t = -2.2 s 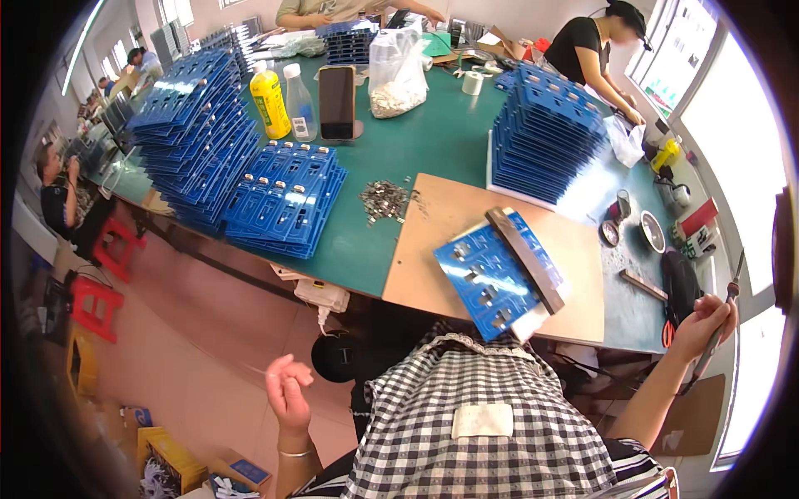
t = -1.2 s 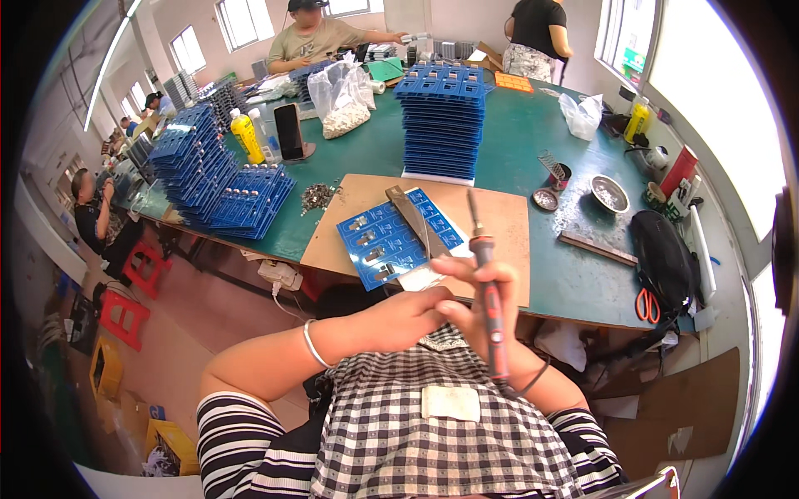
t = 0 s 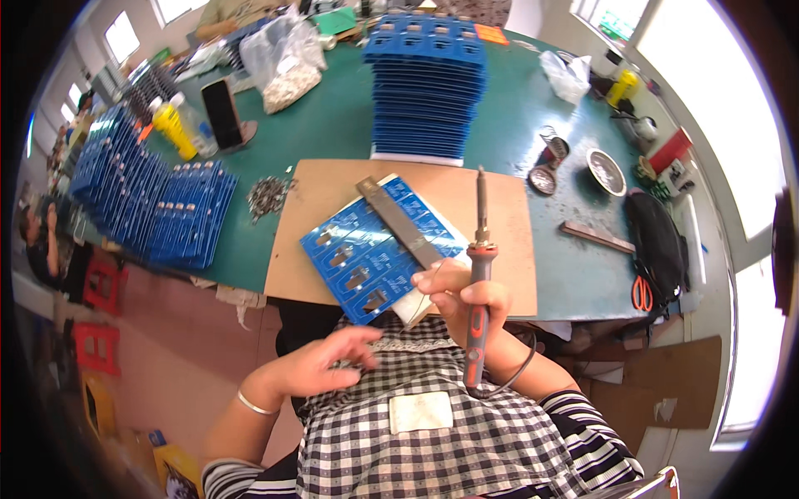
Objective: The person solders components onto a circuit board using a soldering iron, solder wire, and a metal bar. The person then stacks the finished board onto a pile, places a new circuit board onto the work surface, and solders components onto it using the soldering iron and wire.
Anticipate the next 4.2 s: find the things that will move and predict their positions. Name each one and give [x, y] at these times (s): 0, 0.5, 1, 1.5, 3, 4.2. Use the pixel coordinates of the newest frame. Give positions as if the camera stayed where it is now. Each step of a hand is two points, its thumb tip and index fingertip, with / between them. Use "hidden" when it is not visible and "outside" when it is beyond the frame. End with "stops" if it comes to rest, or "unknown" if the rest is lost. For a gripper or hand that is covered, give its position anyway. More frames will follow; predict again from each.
grey and red soldering iron: [481, 281] [514, 241] [482, 228] [448, 232] [429, 238] [442, 238]
thin silver solder wire: [395, 304] [365, 272] [330, 236] [343, 237] stops
left hand: [365, 376]/[378, 340] [339, 285]/[339, 278] [311, 250]/[307, 245] [325, 249]/[323, 243] [337, 240]/[334, 236] [334, 246]/[331, 239]
right hand: [431, 297]/[462, 290] [490, 262]/[505, 237] [478, 246]/[478, 217] [440, 237]/[443, 227] [425, 241]/[430, 233] [438, 243]/[443, 234]

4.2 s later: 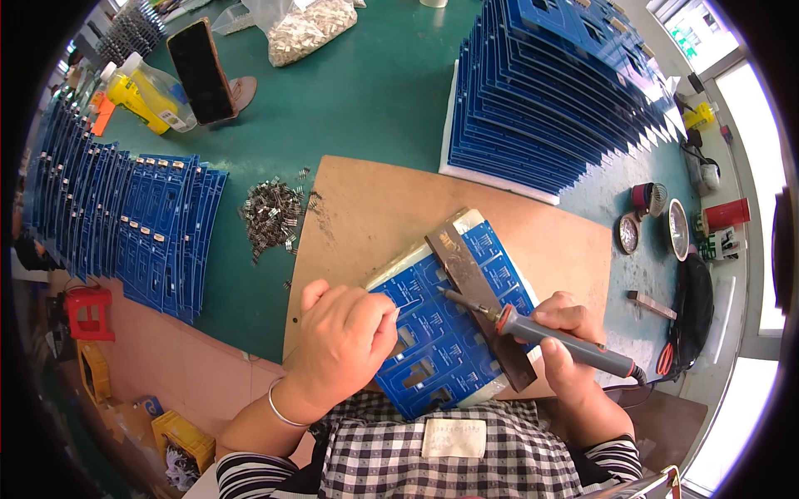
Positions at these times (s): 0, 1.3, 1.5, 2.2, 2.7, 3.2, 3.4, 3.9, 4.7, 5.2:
grey and red soldering iron: [537, 333] [520, 334] [547, 350] [528, 361] [524, 354] [538, 371] [535, 373] [527, 368] [506, 383] [536, 376]
thin silver solder wire: [407, 306] [416, 297] [415, 326] [433, 323] [429, 314] [432, 340] [436, 334] [436, 328] [479, 407] [413, 348]
left hand: [385, 311]/[384, 311] [388, 304]/[395, 304] [394, 330]/[400, 332] [411, 329]/[415, 337] [410, 314]/[415, 320] [412, 345]/[415, 347] [414, 341]/[420, 347] [415, 334]/[420, 343] [463, 405]/[473, 406] [387, 360]/[390, 368]
right hand: [534, 345]/[537, 321] [516, 352]/[522, 326] [540, 364]/[545, 339] [522, 373]/[529, 351] [517, 369]/[525, 345] [533, 384]/[538, 360] [527, 386]/[534, 363] [522, 382]/[528, 359] [476, 410]/[492, 401] [532, 396]/[532, 364]

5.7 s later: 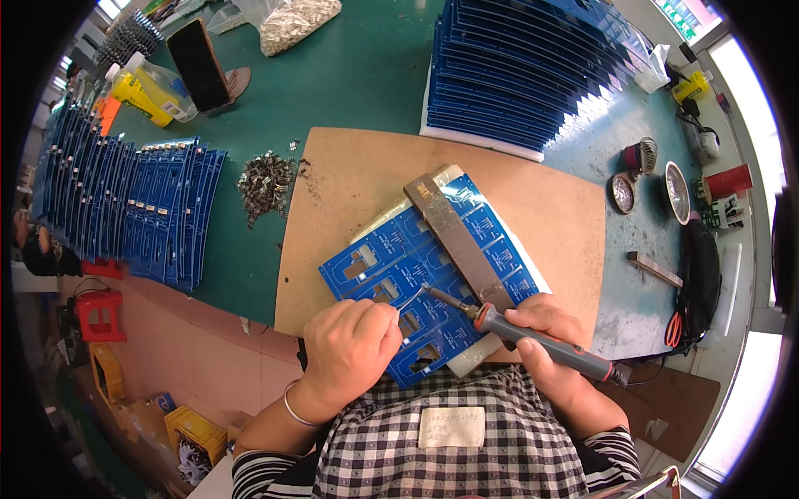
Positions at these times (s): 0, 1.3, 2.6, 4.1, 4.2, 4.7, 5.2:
grey and red soldering iron: [517, 333] [537, 353] [530, 343] [533, 353] [532, 352] [556, 367] [550, 372]
thin silver solder wire: [409, 301] [429, 318] [430, 306] [438, 314] [436, 312] [447, 339] [453, 338]
left hand: [385, 317]/[386, 320] [401, 333]/[403, 336] [403, 319]/[408, 321] [417, 320]/[420, 326] [415, 319]/[418, 323] [422, 344]/[424, 351] [427, 344]/[433, 352]
right hand: [514, 345]/[510, 317] [542, 367]/[538, 341] [537, 357]/[533, 330] [537, 366]/[534, 340] [538, 366]/[534, 340] [562, 380]/[557, 355] [555, 383]/[550, 361]

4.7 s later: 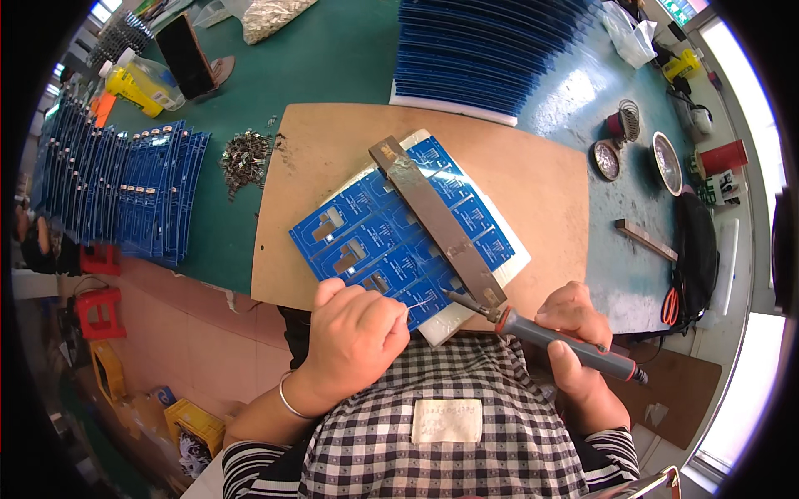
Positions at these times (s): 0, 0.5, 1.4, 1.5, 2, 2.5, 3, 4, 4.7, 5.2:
grey and red soldering iron: [537, 334] [532, 341] [526, 331] [526, 331] [542, 342] [529, 340] [528, 345] [594, 211] [538, 184] [534, 182]
thin silver solder wire: [419, 304] [426, 304] [425, 294] [425, 293] [430, 309] [427, 308] [432, 312] [417, 169] [426, 164] [427, 161]
left hand: [395, 310]/[394, 315] [401, 311]/[405, 317] [405, 298]/[406, 304] [405, 295]/[407, 302] [406, 313]/[409, 317] [406, 315]/[409, 322] [413, 322]/[416, 324] [385, 176]/[387, 167] [395, 178]/[398, 175] [399, 174]/[398, 173]
right hand: [544, 348]/[538, 322] [536, 352]/[532, 329] [530, 343]/[526, 319] [528, 342]/[525, 318] [546, 353]/[541, 329] [534, 352]/[529, 328] [535, 356]/[530, 333] [582, 225]/[576, 191] [536, 187]/[525, 177] [534, 183]/[525, 176]

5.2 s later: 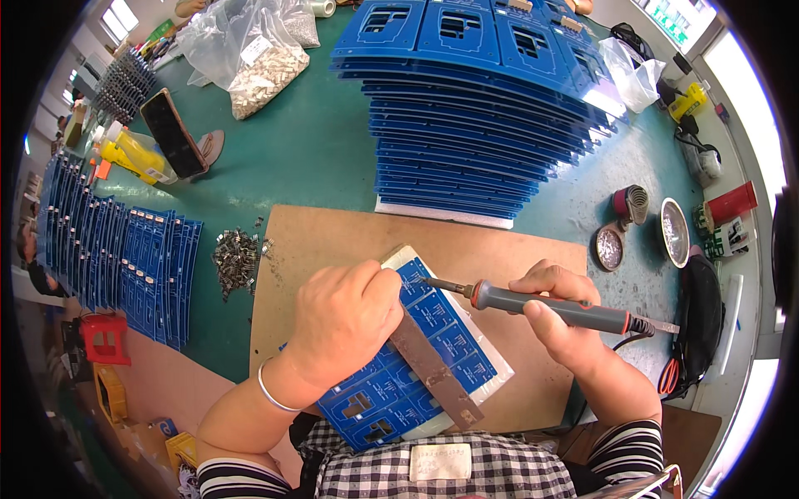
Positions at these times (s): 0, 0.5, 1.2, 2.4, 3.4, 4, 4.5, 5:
grey and red soldering iron: [522, 304] [519, 301] [534, 320] [524, 324] [537, 344] [537, 342] [546, 355] [542, 357]
thin silver solder wire: [412, 281] [412, 277] [415, 297] [414, 302] [434, 309] [432, 305] [433, 329] [438, 329]
left hand: [384, 293]/[381, 298] [389, 290]/[384, 293] [382, 300]/[382, 302] [390, 301]/[388, 300] [409, 314]/[408, 323] [408, 307]/[409, 313] [404, 329]/[404, 337] [411, 329]/[411, 340]
right hand: [520, 310]/[514, 294] [519, 306]/[510, 291] [529, 328]/[525, 307] [520, 331]/[518, 310] [534, 354]/[532, 330] [533, 352]/[532, 329] [541, 364]/[541, 341] [538, 367]/[537, 344]

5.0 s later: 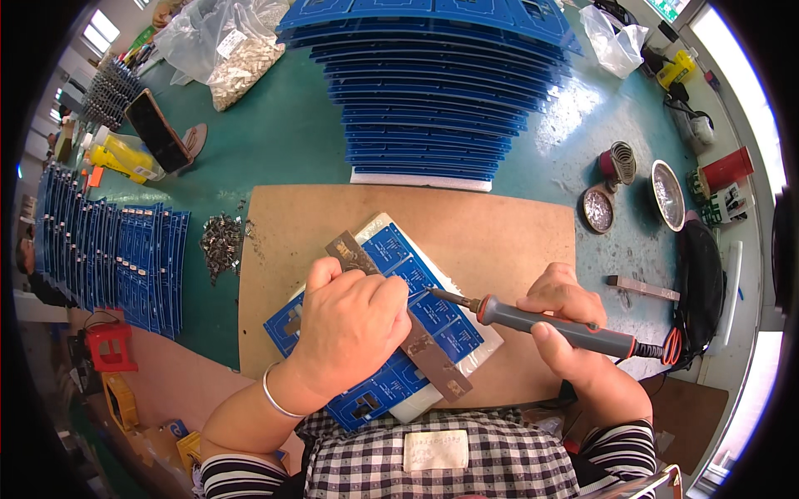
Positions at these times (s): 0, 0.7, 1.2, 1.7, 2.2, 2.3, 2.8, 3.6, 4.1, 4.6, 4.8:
grey and red soldering iron: [529, 322] [529, 322] [549, 346] [544, 342] [540, 336] [539, 336] [543, 337] [539, 335] [550, 353] [544, 350] [543, 352]
thin silver solder wire: [418, 297] [418, 298] [440, 312] [441, 308] [437, 303] [434, 302] [431, 312] [435, 305] [443, 321] stops
left hand: [392, 298]/[390, 310] [393, 289]/[389, 292] [414, 319]/[415, 324] [419, 314]/[417, 322] [423, 301]/[417, 308] [418, 297]/[416, 301] [407, 303]/[411, 307] [418, 314]/[420, 316] [424, 324]/[426, 324] [430, 324]/[429, 325] [432, 323]/[431, 325]
right hand: [525, 333]/[523, 308] [530, 332]/[525, 309] [551, 356]/[544, 331] [544, 351]/[537, 330] [539, 346]/[533, 321] [538, 345]/[533, 320] [540, 347]/[535, 324] [537, 346]/[533, 322] [547, 362]/[544, 342] [541, 361]/[536, 337] [539, 362]/[536, 339]

